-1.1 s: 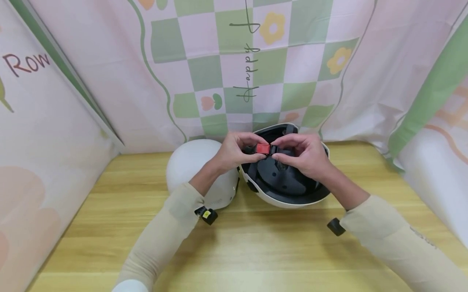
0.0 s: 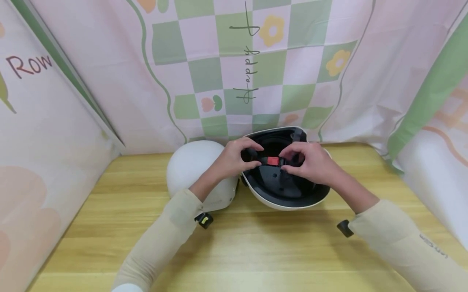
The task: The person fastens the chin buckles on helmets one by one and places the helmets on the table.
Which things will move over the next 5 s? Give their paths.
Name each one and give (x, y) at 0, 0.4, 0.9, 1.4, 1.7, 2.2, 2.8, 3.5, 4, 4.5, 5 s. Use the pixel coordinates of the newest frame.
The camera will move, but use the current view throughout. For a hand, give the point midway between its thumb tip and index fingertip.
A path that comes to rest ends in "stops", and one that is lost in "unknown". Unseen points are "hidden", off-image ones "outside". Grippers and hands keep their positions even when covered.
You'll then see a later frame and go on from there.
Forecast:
white helmet with black lining and red chin buckle: (286, 170) (284, 170) (284, 170) (284, 170) (284, 170) (283, 170) (284, 169) (286, 170) (289, 174) (292, 176) (292, 181)
left hand: (272, 156) (269, 157) (260, 158) (251, 166) (252, 166) (252, 163) (257, 168) (256, 166) (258, 169) stops
right hand: (291, 163) (294, 163) (307, 157) (334, 158) (336, 166) (332, 170) (331, 176) (331, 172) (336, 174) (340, 174) (343, 176)

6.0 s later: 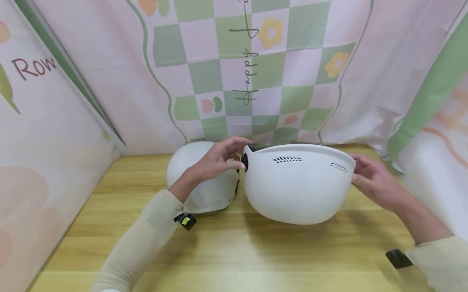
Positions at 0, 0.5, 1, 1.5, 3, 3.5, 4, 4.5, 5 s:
white helmet with black lining and red chin buckle: (298, 183) (299, 176) (296, 173) (293, 171) (290, 174) (289, 177) (292, 181) stops
left hand: (258, 156) (254, 153) (253, 153) (252, 150) (253, 151) (253, 153) (260, 160) (263, 163) (265, 162)
right hand: (351, 167) (356, 159) (357, 157) (352, 156) (343, 161) (341, 168) stops

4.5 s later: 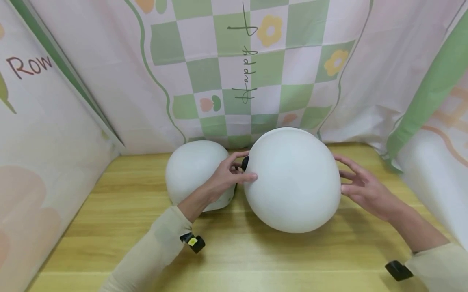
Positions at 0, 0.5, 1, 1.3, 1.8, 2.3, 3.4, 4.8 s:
left hand: (262, 163) (265, 162) (265, 158) (265, 157) (267, 156) (267, 158) (269, 159) (272, 159)
right hand: (345, 170) (344, 168) (345, 166) (343, 166) (340, 167) (340, 165) (338, 166) (333, 163)

